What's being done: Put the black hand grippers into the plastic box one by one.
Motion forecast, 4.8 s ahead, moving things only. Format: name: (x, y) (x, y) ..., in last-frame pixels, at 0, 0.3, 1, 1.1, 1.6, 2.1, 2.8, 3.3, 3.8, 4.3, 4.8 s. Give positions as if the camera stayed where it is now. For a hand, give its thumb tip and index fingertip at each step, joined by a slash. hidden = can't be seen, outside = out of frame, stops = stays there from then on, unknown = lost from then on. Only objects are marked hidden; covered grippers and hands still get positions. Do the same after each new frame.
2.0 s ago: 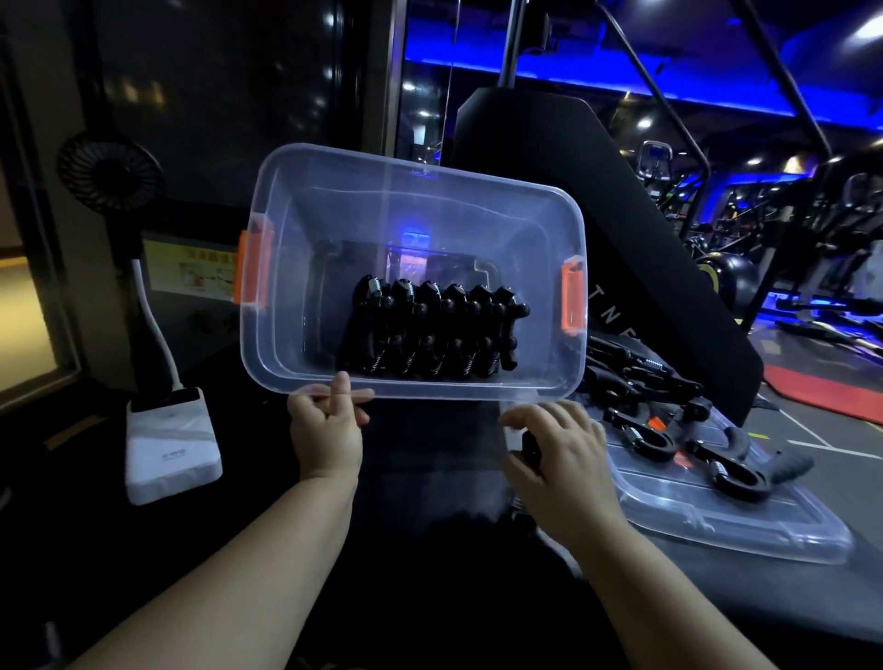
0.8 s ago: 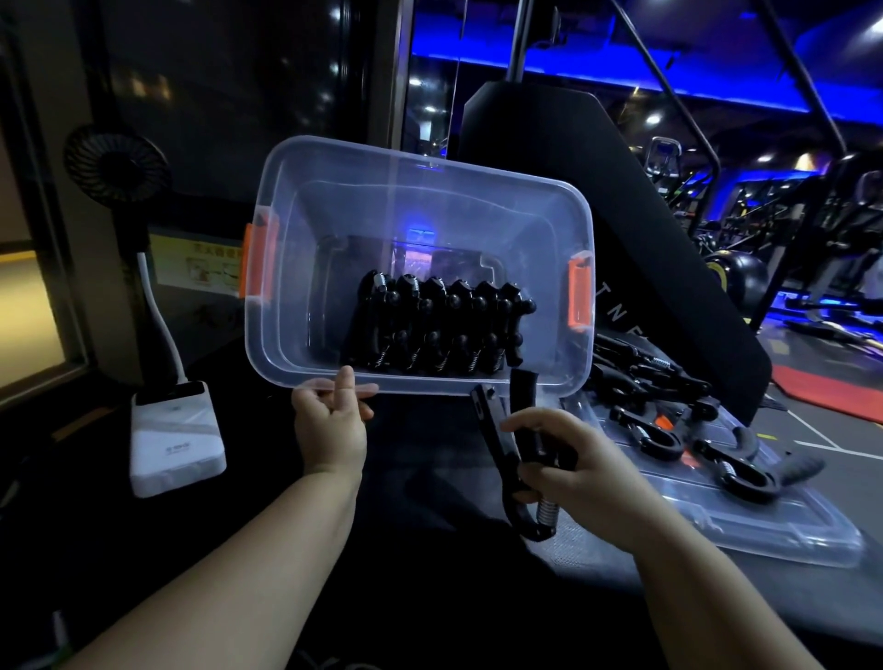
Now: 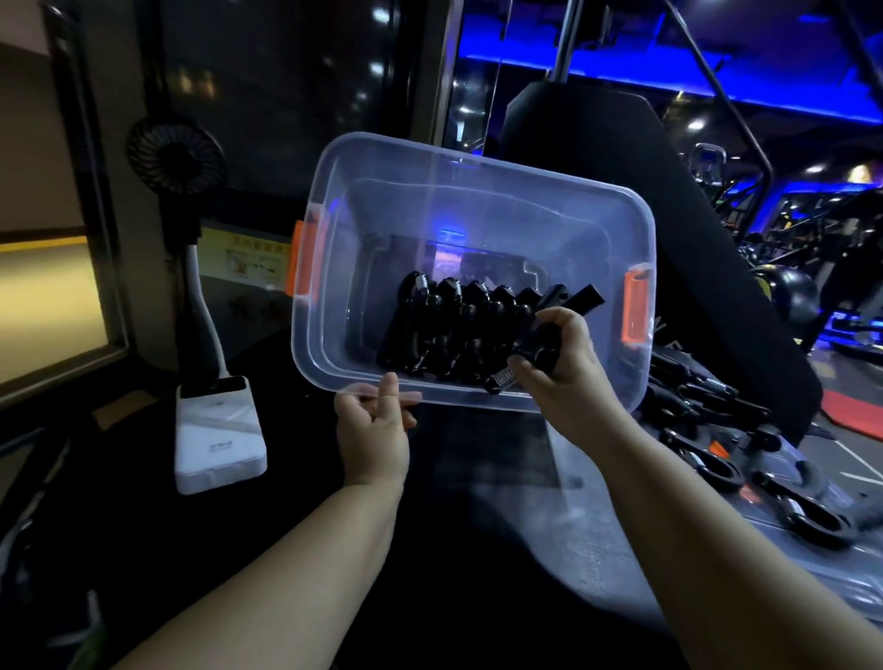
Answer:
black hand gripper: (546, 338) (473, 329) (393, 320) (390, 321) (386, 319) (386, 315) (392, 321) stops
right hand: (505, 359)/(531, 313) (447, 356)/(465, 312) (393, 348)/(396, 315) (396, 341)/(398, 315) (380, 341)/(392, 311) (377, 342)/(359, 328) (448, 331)/(440, 329) (590, 388)/(576, 388) (649, 437)/(668, 439) (628, 438)/(675, 441) (628, 442)/(684, 446)

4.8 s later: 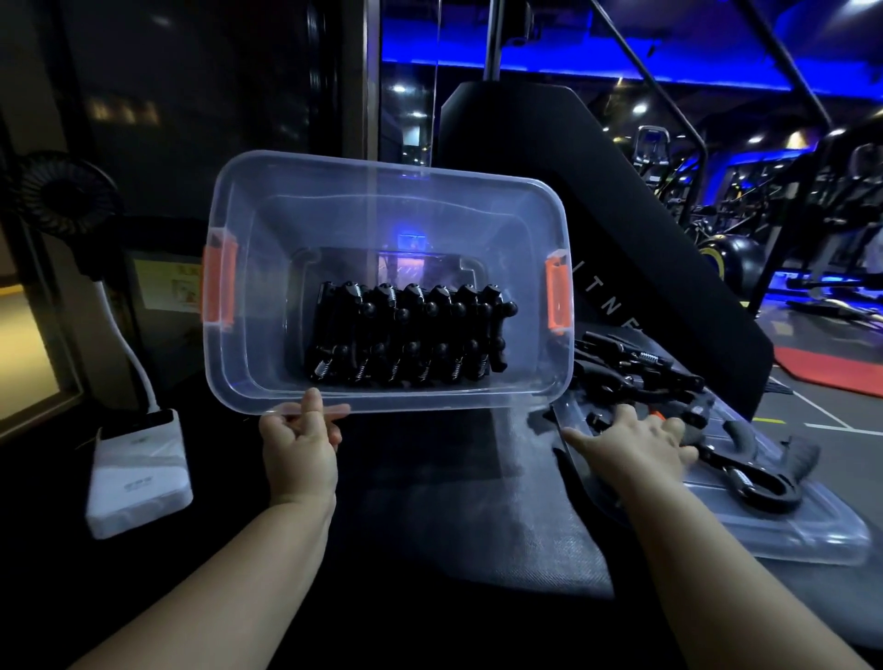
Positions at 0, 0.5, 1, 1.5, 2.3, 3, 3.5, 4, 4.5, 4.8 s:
black hand gripper: (642, 435) (632, 432) (585, 439) (568, 445) (588, 426) (566, 434) (542, 429) (546, 426) (486, 330) (376, 311)
right hand: (563, 424)/(619, 420) (565, 427)/(606, 427) (547, 448)/(563, 430) (533, 457)/(595, 431) (603, 411)/(626, 387) (563, 375)/(568, 366) (543, 403)/(572, 374) (552, 448)/(571, 360) (478, 353)/(507, 267) (371, 320)/(384, 249)

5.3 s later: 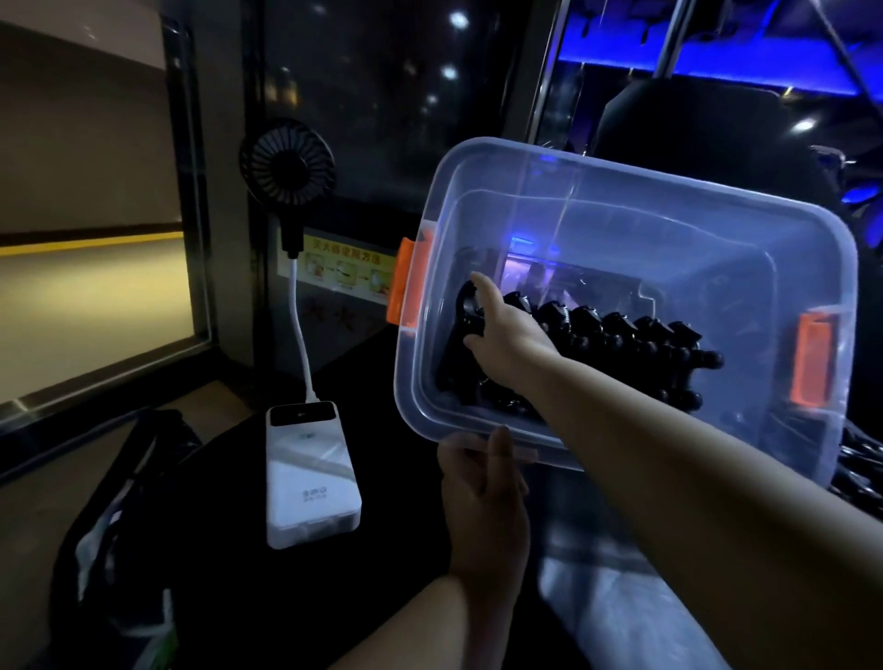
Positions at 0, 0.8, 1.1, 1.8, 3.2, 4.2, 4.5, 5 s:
black hand gripper: outside outside outside outside outside outside (881, 607) outside
left hand: (496, 429)/(495, 446) (502, 422)/(488, 441) (507, 411)/(485, 436) (491, 416)/(488, 436) stops
right hand: (471, 331)/(477, 267) (471, 328)/(484, 278) (496, 324)/(520, 277) (805, 486)/(806, 446) outside (860, 534)/(873, 589) (872, 543)/(846, 533) (856, 582)/outside

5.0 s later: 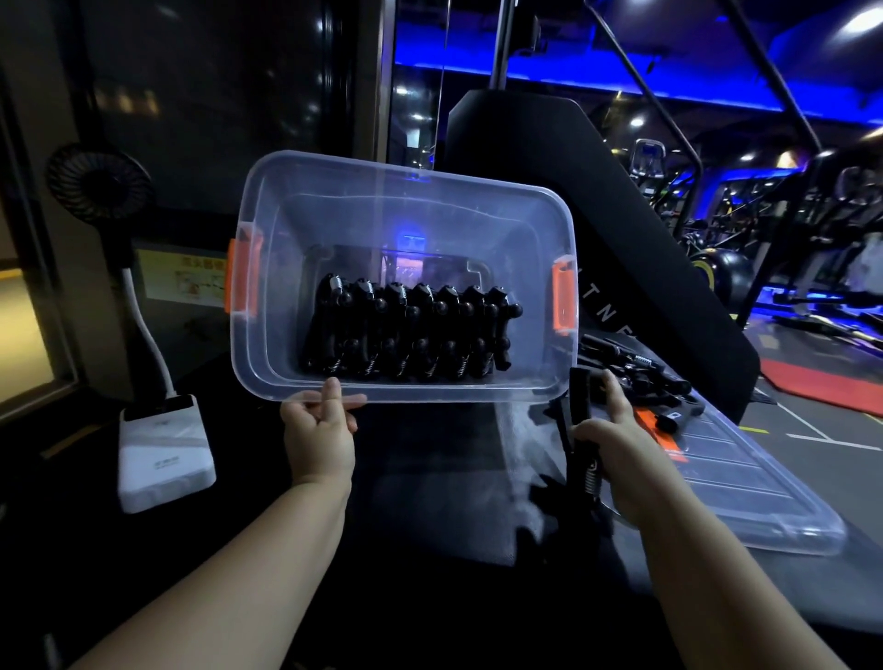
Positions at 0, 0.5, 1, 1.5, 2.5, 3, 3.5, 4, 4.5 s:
black hand gripper: (585, 445) (590, 451) (591, 447) (526, 436) (490, 383) (390, 322) (300, 311) (309, 319) (311, 323)
right hand: (577, 435)/(596, 366) (584, 391)/(572, 406) (617, 363)/(573, 434) (560, 374)/(537, 391) (504, 359)/(526, 337) (400, 296)/(421, 272) (326, 311)/(324, 271) (311, 307)/(309, 258) (302, 349)/(326, 258)

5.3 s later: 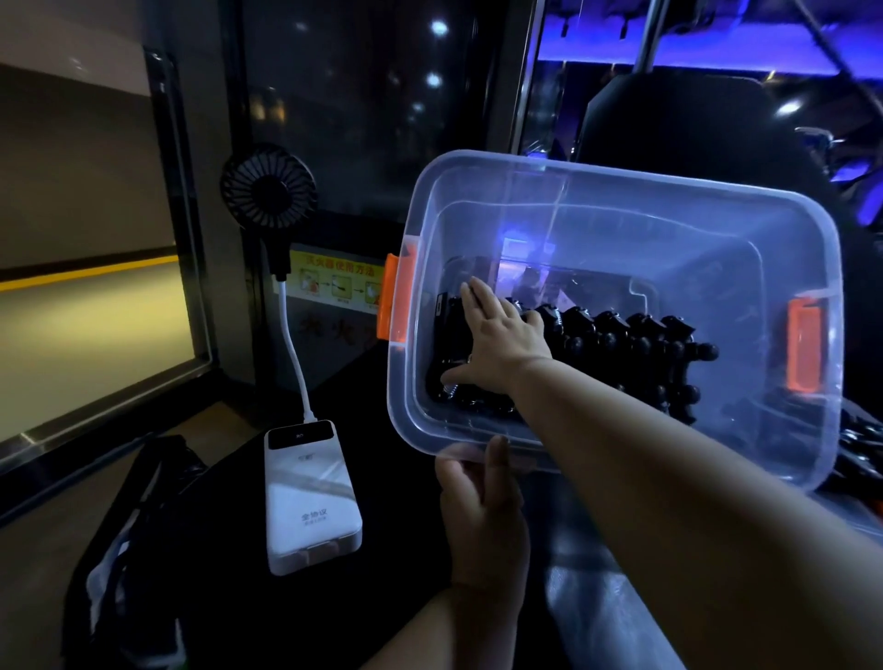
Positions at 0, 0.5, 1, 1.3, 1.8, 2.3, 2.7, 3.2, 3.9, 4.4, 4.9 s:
clear plastic box with orange latches: (610, 318) (611, 314) (601, 317) (592, 320) (602, 320) (596, 322) (594, 323) (592, 322) stops
clear plastic lid: outside outside outside outside outside outside outside outside outside (879, 630) (879, 630)
left hand: (502, 445)/(488, 454) (493, 432)/(487, 448) (488, 427)/(492, 443) (609, 453)/(605, 459) (640, 452)/(638, 464) (637, 457)/(641, 465) (634, 455)/(643, 465) (636, 456)/(642, 465) (639, 457)/(644, 466) (640, 458)/(646, 467) (639, 454)/(633, 462)
right hand: (438, 377)/(464, 277) (577, 345)/(592, 308) (790, 444)/(795, 420) (786, 445)/(793, 422) (833, 462)/(809, 474) (809, 543)/(844, 552) (831, 567)/(862, 567) (858, 610)/outside (875, 644)/outside outside outside

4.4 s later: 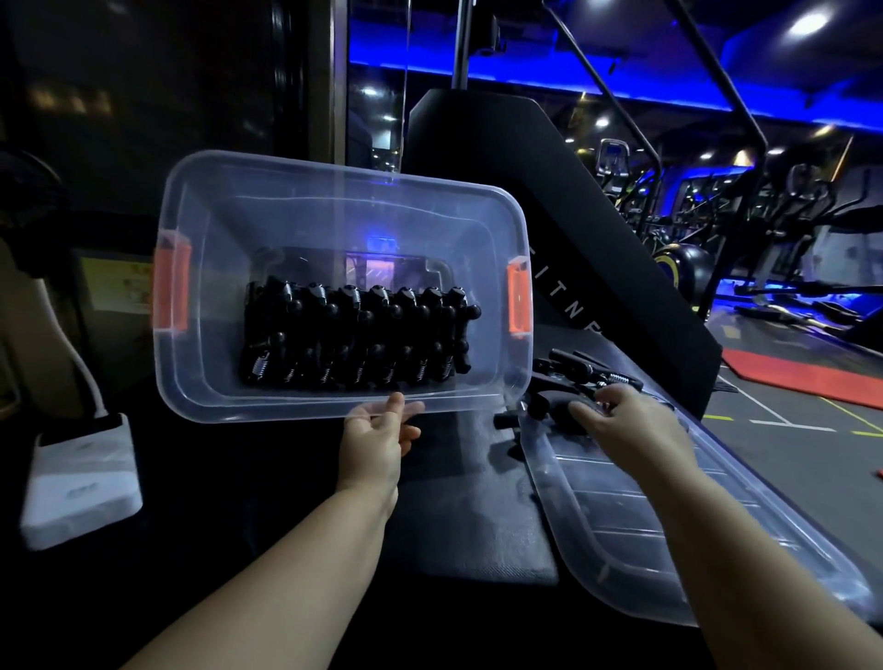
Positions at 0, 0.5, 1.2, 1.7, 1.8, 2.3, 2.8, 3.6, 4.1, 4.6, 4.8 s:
black hand gripper: (604, 376) (598, 369) (586, 368) (600, 311) (602, 290) (463, 258) (422, 271) (406, 282) stops
left hand: (394, 390)/(401, 397) (394, 388)/(395, 396) (395, 389)/(396, 399) (393, 389)/(395, 398) (392, 390)/(393, 398) (391, 395)/(366, 405) (378, 393)/(370, 402) stops
right hand: (568, 401)/(595, 402) (576, 355)/(598, 356) (566, 367)/(587, 370) (605, 305)/(600, 329) (607, 292)/(594, 314) (468, 261)/(467, 256) (415, 277)/(411, 260) (408, 274)/(416, 274) (440, 290)/(445, 275) (538, 331)/(532, 333) (576, 350)/(575, 353)

